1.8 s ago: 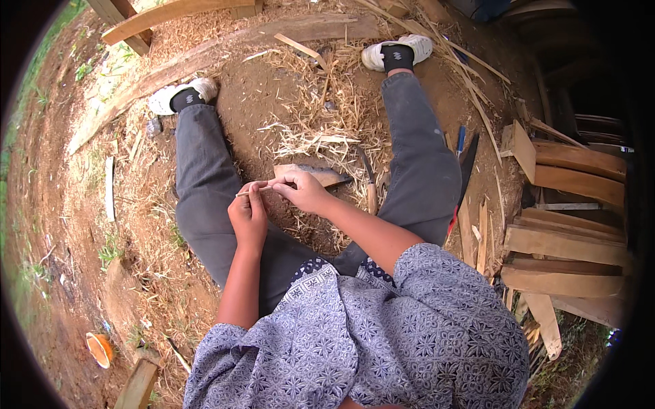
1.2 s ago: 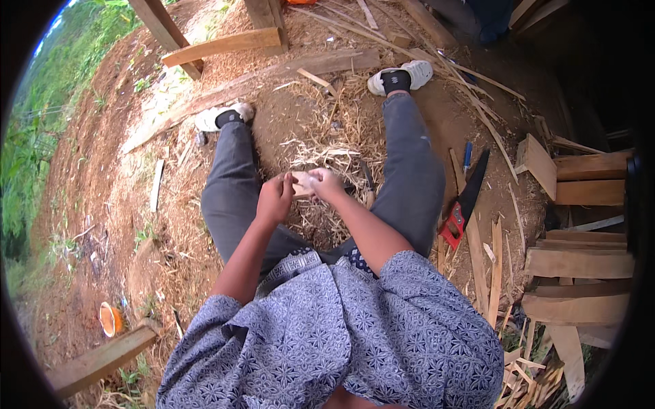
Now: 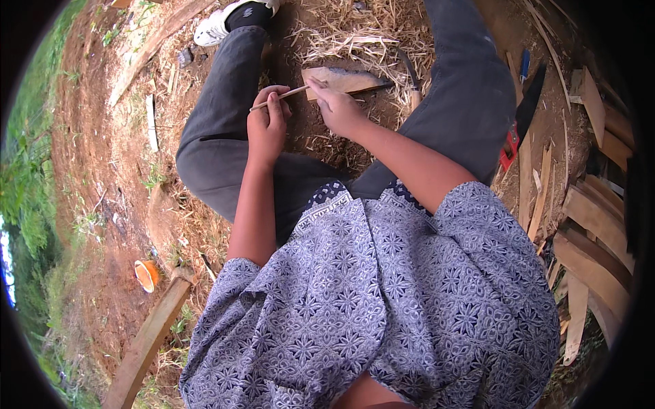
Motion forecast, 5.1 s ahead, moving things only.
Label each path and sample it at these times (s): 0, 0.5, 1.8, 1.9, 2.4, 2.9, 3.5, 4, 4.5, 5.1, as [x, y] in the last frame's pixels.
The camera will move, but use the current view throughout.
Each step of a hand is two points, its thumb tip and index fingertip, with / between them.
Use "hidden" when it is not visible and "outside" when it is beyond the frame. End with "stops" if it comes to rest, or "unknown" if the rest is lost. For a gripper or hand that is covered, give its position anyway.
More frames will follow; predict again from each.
left hand: [275, 92]/[288, 92] [239, 97]/[273, 104] [248, 93]/[255, 90] [246, 94]/[253, 86] [255, 95]/[253, 73] [248, 93]/[256, 78] [231, 94]/[259, 90] [245, 90]/[255, 73] [243, 89]/[251, 76] [249, 89]/[259, 75]
right hand: [320, 98]/[309, 78] [311, 102]/[300, 82] [307, 99]/[296, 82] [291, 106]/[276, 87] [319, 99]/[309, 84] [304, 110]/[291, 89] [321, 97]/[314, 77] [303, 106]/[291, 80] [298, 112]/[279, 85] [293, 108]/[278, 78]

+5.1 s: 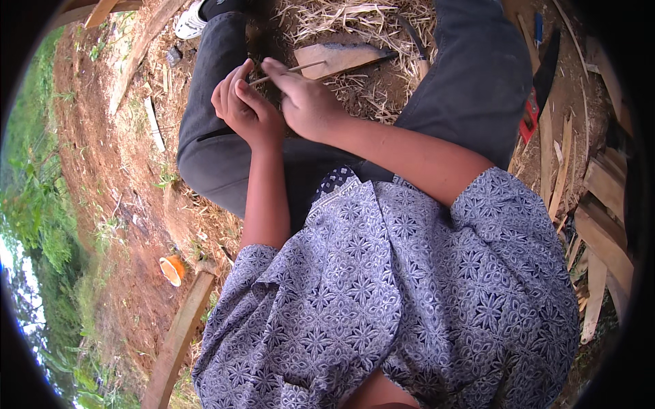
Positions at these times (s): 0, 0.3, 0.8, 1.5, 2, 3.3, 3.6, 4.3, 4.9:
small piece of sandpaper: hidden hidden [298, 72] hidden hidden hidden hidden hidden [334, 63]
left hand: [238, 78]/[247, 60] [236, 77]/[243, 58] [235, 79]/[242, 58] [235, 78]/[234, 57] [234, 78]/[234, 56] [236, 76]/[242, 56] [232, 80]/[243, 61] [240, 80]/[256, 63] [251, 76]/[265, 64]
right hand: [293, 89]/[272, 58] [278, 98]/[251, 69] [295, 73]/[280, 62] [287, 87]/[262, 64] [290, 91]/[270, 67] [287, 101]/[263, 65] [298, 97]/[276, 61] [312, 91]/[290, 60] [337, 64]/[328, 48]

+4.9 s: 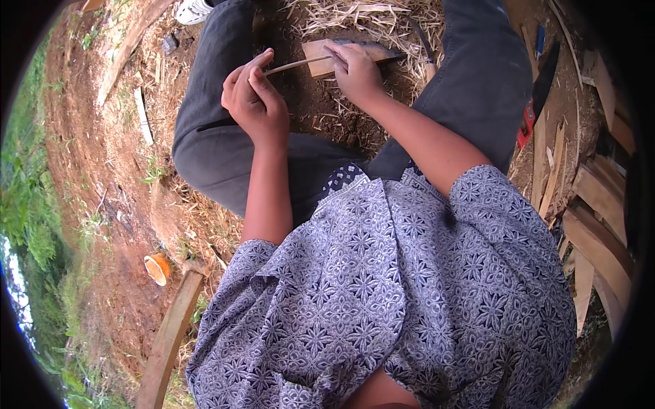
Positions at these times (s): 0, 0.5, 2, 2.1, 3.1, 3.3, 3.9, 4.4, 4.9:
thin wooden stick: [296, 63] [304, 58] [306, 63] [296, 64] [302, 60] [312, 61] [317, 62] [299, 68] [295, 67]
small piece of sandpaper: [335, 59] [348, 56] [349, 54] [349, 48] [332, 48] [334, 49] [333, 44] [310, 73] [317, 68]
left hand: [257, 65]/[271, 55] [264, 59]/[278, 47] [263, 65]/[279, 54] [261, 68]/[277, 56] [260, 62]/[276, 50] [269, 63]/[287, 54] [258, 80]/[296, 89] [250, 81]/[282, 90] [262, 65]/[276, 48]
right hand: [338, 60]/[330, 44] [345, 57]/[342, 50] [352, 52]/[348, 48] [354, 49]/[349, 44] [342, 49]/[338, 42] [349, 57]/[340, 48] [344, 52]/[338, 45] [314, 68]/[304, 61] [326, 60]/[312, 50]

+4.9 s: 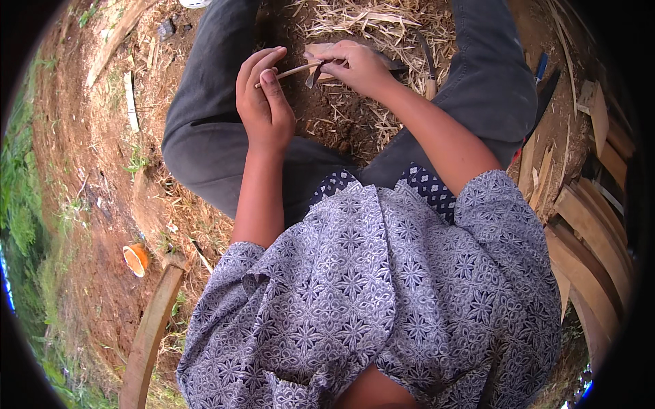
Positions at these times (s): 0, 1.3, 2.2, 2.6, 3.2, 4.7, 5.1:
thin wooden stick: [296, 71] [288, 72] [279, 75] [299, 43] [312, 28] [313, 32] [312, 36]
small piece of sandpaper: [315, 73] [290, 73] [280, 81] [292, 54] [305, 34] [312, 27] [315, 21]
left hand: [268, 67]/[282, 51] [258, 67]/[270, 40] [258, 66]/[271, 39] [271, 7]/[270, 2] outside outside outside
right hand: [325, 66]/[313, 55] [305, 73]/[303, 65] [277, 83]/[280, 71] [305, 57]/[311, 49] [316, 42]/[327, 34] [314, 43]/[326, 35] [313, 34]/[327, 27]

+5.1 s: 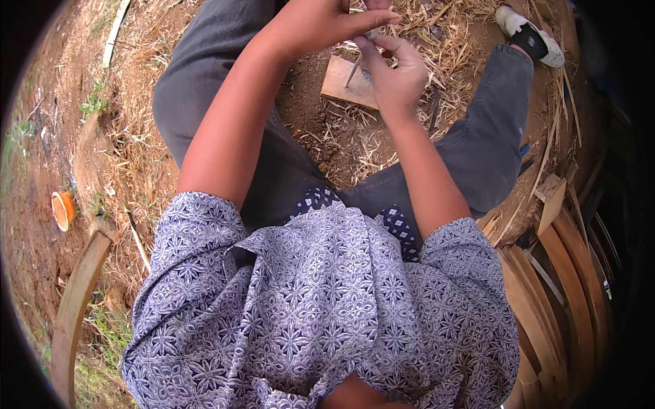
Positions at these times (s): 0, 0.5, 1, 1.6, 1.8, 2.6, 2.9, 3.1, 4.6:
small piece of sandpaper: [362, 39] [336, 55] [339, 68] [338, 60] [339, 61] [342, 63] [366, 47] [340, 64] [350, 68]
left hand: [392, 15]/[372, 9] [390, 10]/[370, 4] [395, 17]/[372, 8] [391, 11]/[372, 6] [387, 13]/[368, 8] [398, 11]/[382, 5] [398, 32]/[380, 21] [398, 27]/[377, 17] [399, 33]/[376, 25]
right hand: [355, 50]/[367, 49] [349, 63]/[360, 59] [352, 63]/[363, 61] [350, 61]/[362, 56] [358, 36]/[369, 32] [352, 66]/[360, 65] [357, 54]/[369, 52] [351, 66]/[362, 63] [349, 68]/[353, 61]

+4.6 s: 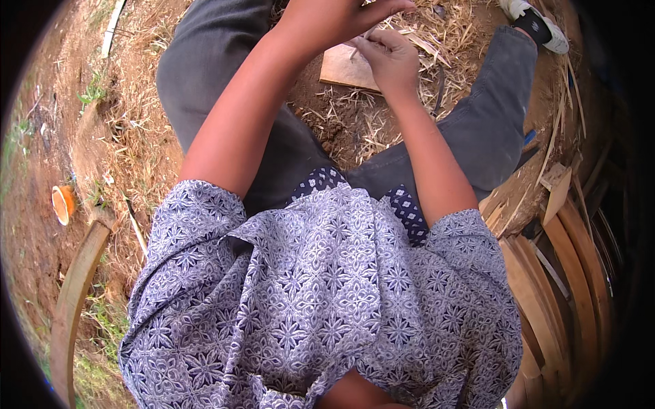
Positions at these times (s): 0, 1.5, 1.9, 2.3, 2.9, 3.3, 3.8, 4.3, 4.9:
small piece of sandpaper: [353, 43] [336, 45] [333, 48] [334, 51] hidden hidden hidden [336, 50] hidden
left hand: [405, 2]/outside outside outside outside outside outside outside outside [392, 1]/outside
right hand: [352, 42]/[356, 36] [339, 50]/[350, 48] [338, 54]/[348, 49] [346, 53]/[356, 49] [344, 34]/[355, 30] [345, 33]/[356, 29] [346, 33]/[358, 29] [347, 52]/[355, 48] [345, 30]/[356, 29]

